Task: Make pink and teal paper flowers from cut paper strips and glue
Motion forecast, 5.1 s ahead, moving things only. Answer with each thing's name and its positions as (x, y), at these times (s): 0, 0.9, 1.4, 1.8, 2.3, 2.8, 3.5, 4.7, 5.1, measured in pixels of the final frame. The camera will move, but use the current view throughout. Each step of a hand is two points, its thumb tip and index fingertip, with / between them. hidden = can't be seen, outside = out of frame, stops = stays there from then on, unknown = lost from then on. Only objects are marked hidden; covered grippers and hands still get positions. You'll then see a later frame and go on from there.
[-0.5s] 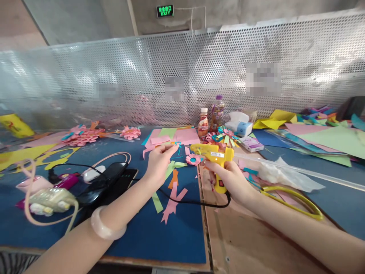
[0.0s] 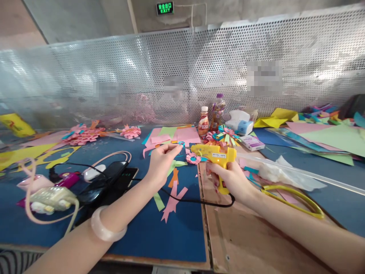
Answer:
yellow hot glue gun: (218, 157) (219, 157) (219, 157) (218, 157) (218, 157) (215, 159) (218, 154) (202, 149) (139, 122)
left hand: (181, 147)/(182, 146) (181, 147)/(181, 146) (181, 147)/(182, 145) (182, 147)/(182, 145) (182, 147)/(182, 146) (179, 145)/(179, 145) (177, 144)/(177, 143) (209, 176)/(210, 175) (151, 130)/(152, 131)
right hand: (207, 164)/(211, 171) (208, 168)/(213, 172) (209, 168)/(213, 172) (209, 168)/(214, 173) (208, 167)/(213, 172) (207, 170)/(211, 172) (210, 163)/(208, 167) (207, 151)/(194, 154) (212, 149)/(204, 150)

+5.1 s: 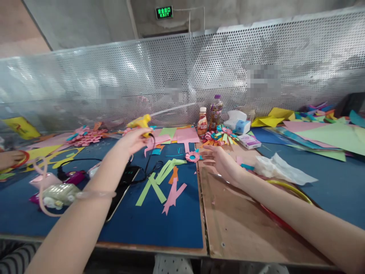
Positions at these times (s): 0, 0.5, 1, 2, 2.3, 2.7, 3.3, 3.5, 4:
yellow hot glue gun: (141, 123) (117, 136) (90, 151) hidden hidden hidden hidden hidden hidden
small folded teal paper strip: hidden hidden (128, 119) (198, 159) (199, 160) stops
right hand: (209, 147)/(201, 148) (205, 152)/(200, 151) (202, 156)/(197, 156) (200, 160)/(200, 164) (200, 162)/(199, 164) (200, 163)/(200, 166) (199, 165)/(201, 169) stops

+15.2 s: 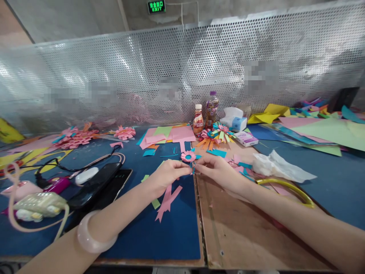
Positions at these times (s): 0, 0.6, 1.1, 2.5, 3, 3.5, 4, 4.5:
left hand: (192, 170)/(194, 173) (193, 171)/(192, 169) (195, 172)/(196, 170) (196, 172)/(196, 171) (196, 171)/(197, 171) (193, 171)/(195, 163) (194, 172)/(196, 169) (193, 171)/(194, 171)
right hand: (195, 165)/(195, 171) (201, 174)/(193, 169) (200, 176)/(196, 175) (201, 176)/(196, 175) (201, 175)/(196, 174) (201, 168)/(200, 167) (199, 171)/(198, 170) (198, 171)/(197, 164)

